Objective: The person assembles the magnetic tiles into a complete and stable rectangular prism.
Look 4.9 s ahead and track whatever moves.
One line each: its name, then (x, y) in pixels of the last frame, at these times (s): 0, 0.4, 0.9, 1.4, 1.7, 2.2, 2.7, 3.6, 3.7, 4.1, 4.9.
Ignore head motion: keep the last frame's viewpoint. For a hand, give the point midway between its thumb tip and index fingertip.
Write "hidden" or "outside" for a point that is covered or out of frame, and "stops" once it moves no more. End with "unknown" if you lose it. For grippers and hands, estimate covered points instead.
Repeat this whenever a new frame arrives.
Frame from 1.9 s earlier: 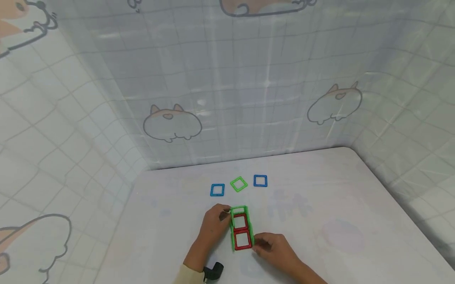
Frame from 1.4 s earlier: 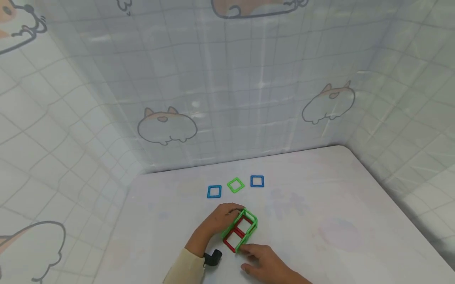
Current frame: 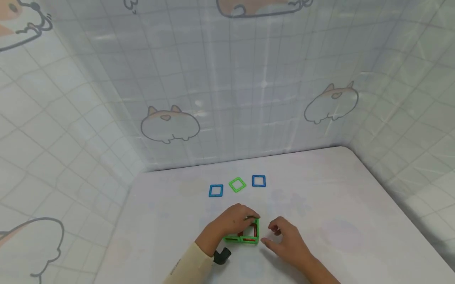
blue square magnetic tile: (216, 190) (216, 190) (216, 190) (216, 190) (216, 190) (218, 191) (217, 196) (212, 201) (213, 201) (211, 201) (205, 207)
left hand: (251, 222) (248, 220) (211, 195) (208, 192) (210, 192) (211, 193) (209, 199) (205, 203) (205, 203) (204, 203) (199, 208)

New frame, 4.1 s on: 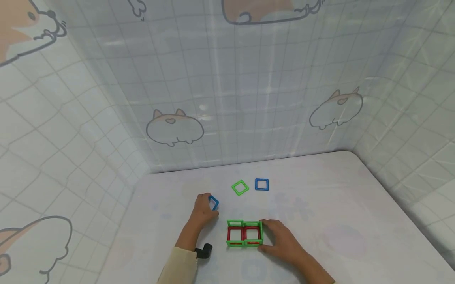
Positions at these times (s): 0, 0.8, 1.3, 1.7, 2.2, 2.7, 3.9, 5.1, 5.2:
blue square magnetic tile: (213, 204) (208, 209) (207, 214) (211, 224) (216, 230) (223, 235) (228, 235) stops
left hand: (207, 205) (202, 210) (201, 216) (207, 226) (212, 232) (220, 237) (225, 236) stops
right hand: (254, 237) (254, 236) (254, 237) (255, 236) (255, 236) (255, 236) (255, 236) (266, 192) (265, 190)

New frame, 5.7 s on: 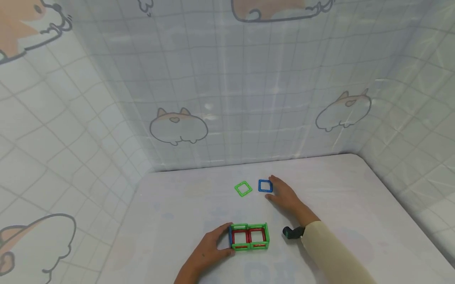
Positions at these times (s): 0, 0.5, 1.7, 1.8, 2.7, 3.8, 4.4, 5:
blue square magnetic tile: (266, 186) (265, 191) (274, 214) (275, 215) (274, 219) (270, 221) (273, 217) (257, 224)
right hand: (263, 188) (262, 195) (272, 222) (272, 223) (271, 226) (266, 225) (269, 221) (252, 228)

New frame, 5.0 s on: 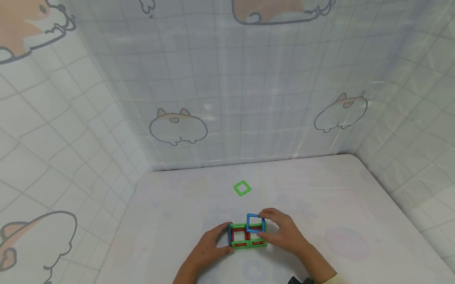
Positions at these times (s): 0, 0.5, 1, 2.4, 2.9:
blue square magnetic tile: (256, 224) (246, 233) (241, 233) stops
right hand: (251, 228) (240, 237) (236, 239) (277, 214) (271, 201)

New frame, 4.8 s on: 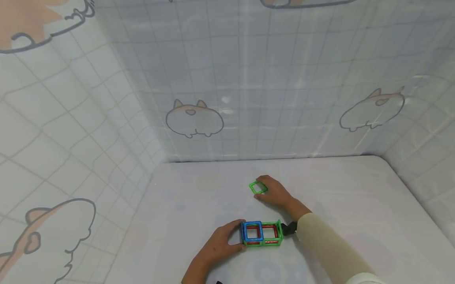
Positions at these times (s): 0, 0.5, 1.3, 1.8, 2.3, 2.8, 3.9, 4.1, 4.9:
green square magnetic tile: (258, 187) (260, 188) (279, 197) (282, 200) (281, 210) (274, 223) (272, 231) stops
right hand: (249, 189) (253, 189) (276, 197) (279, 203) (277, 214) (270, 228) (268, 235) stops

